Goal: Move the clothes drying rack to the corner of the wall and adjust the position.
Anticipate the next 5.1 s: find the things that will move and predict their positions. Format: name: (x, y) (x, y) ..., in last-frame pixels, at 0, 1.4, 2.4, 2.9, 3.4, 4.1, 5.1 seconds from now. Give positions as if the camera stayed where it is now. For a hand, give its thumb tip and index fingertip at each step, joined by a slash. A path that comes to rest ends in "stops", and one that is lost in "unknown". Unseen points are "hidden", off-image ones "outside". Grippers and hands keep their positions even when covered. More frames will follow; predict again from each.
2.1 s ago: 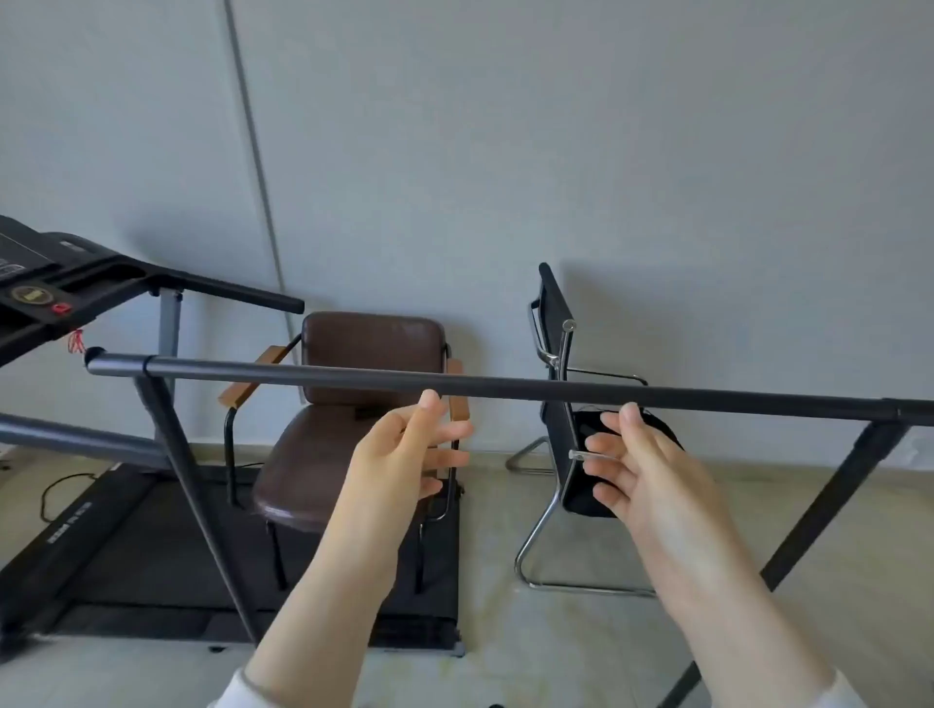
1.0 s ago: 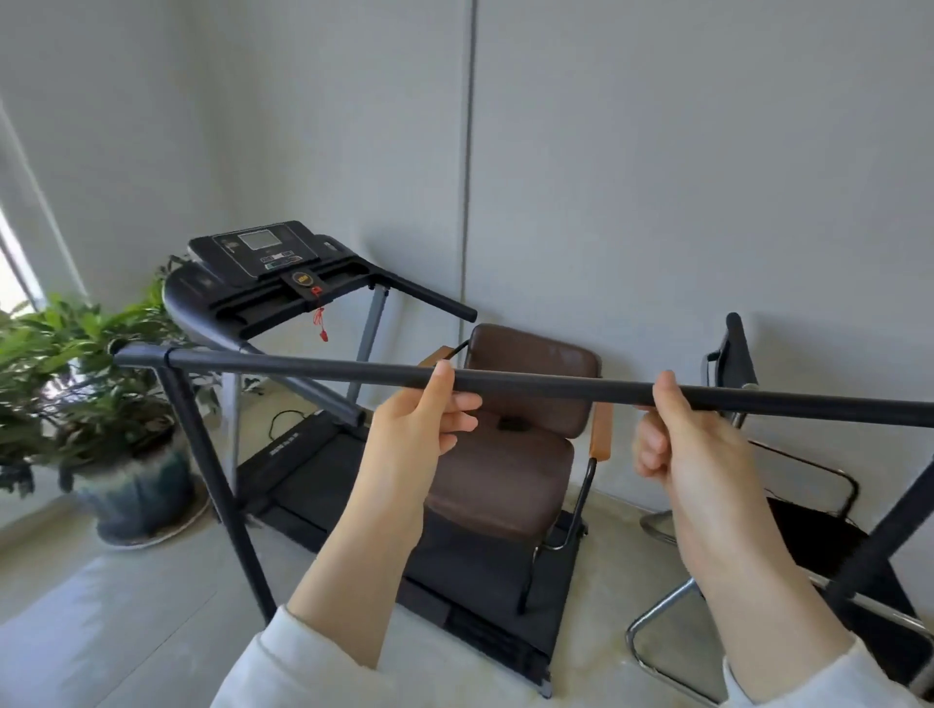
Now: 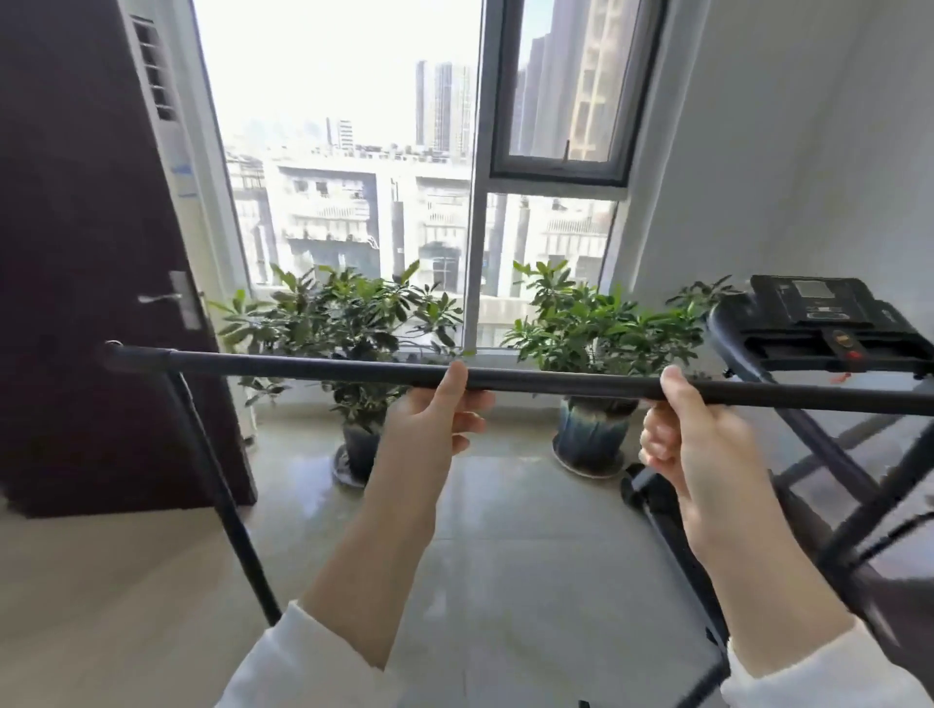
right hand: (664, 368)/(676, 416) outside unknown

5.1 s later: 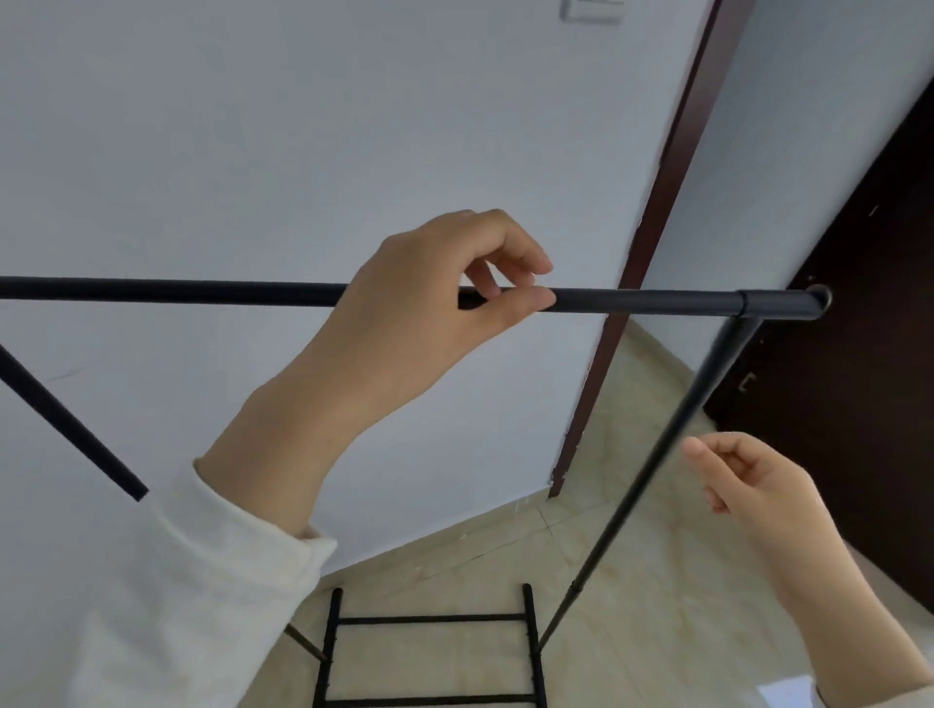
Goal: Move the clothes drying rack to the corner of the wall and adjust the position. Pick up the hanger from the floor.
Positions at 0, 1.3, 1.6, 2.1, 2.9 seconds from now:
black clothes drying rack: (314, 293) (452, 232) (426, 210) (460, 210) (706, 278)
left hand: (555, 287)/(556, 274) (650, 221)/(626, 224) (615, 181)/(588, 185) (625, 178)/(598, 184) outside
right hand: (679, 439)/(678, 454) (598, 346)/(593, 341) (583, 305)/(582, 301) (589, 294)/(590, 292) (877, 391)/(892, 380)

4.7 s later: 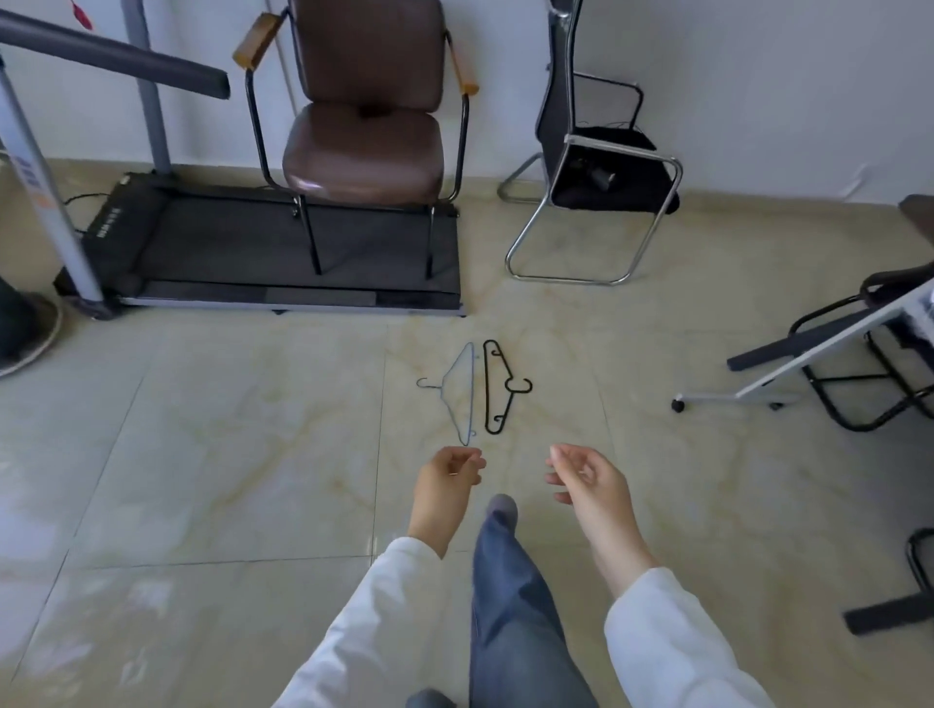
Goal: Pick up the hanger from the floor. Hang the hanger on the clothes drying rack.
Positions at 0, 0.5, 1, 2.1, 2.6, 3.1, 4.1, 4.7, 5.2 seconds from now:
blue wire hanger: (457, 391) (457, 391) (457, 391) (457, 393) (462, 381) (455, 362) (417, 335) (389, 574) outside
black plastic hanger: (499, 387) (499, 387) (499, 387) (498, 388) (497, 379) (481, 355) (434, 327) (391, 549) outside
left hand: (473, 456)/(480, 451) (487, 308)/(490, 308) (468, 361)/(472, 356) (441, 393)/(439, 395) (453, 385)/(455, 384) (456, 369)/(456, 366) (411, 320)/(412, 324) (340, 557)/(347, 567) outside
right hand: (552, 446)/(548, 450) (564, 294)/(563, 294) (527, 356)/(526, 357) (509, 394)/(512, 398) (504, 387)/(504, 388) (480, 361)/(481, 362) (415, 330)/(421, 324) (381, 575)/(375, 563) outside

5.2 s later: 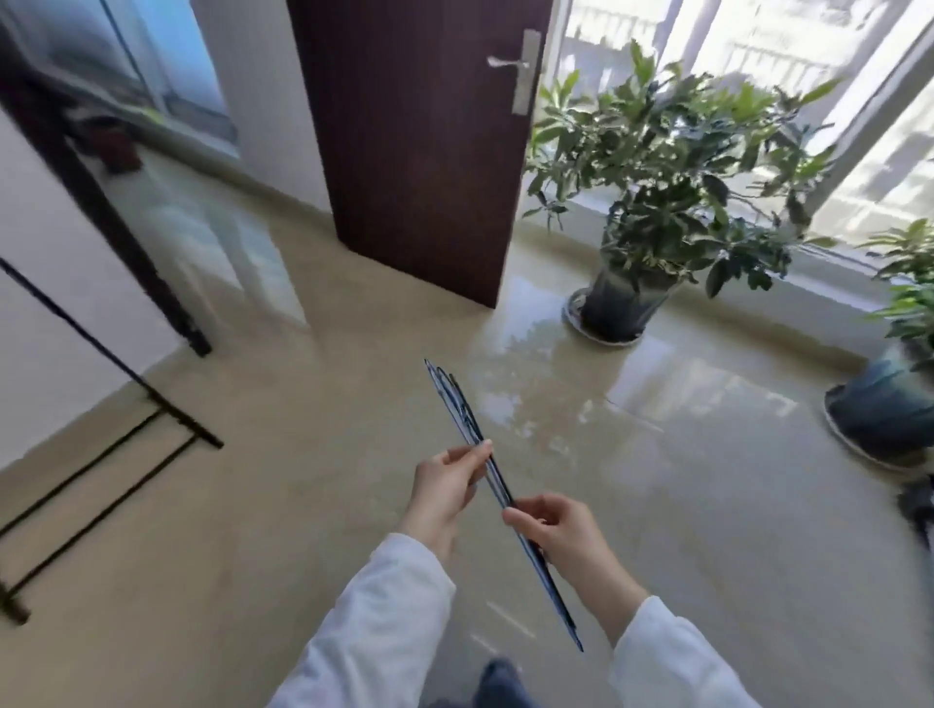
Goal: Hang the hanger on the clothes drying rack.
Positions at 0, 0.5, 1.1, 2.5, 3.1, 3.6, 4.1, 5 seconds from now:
blue wire hanger: (499, 493) (300, 405) outside outside outside outside outside outside
black plastic hanger: (504, 491) (301, 400) outside outside outside outside outside outside
left hand: (491, 444)/(484, 449) (282, 360)/(283, 375) outside outside outside outside outside outside
right hand: (500, 516)/(503, 514) (318, 407)/(319, 408) outside outside outside outside outside outside

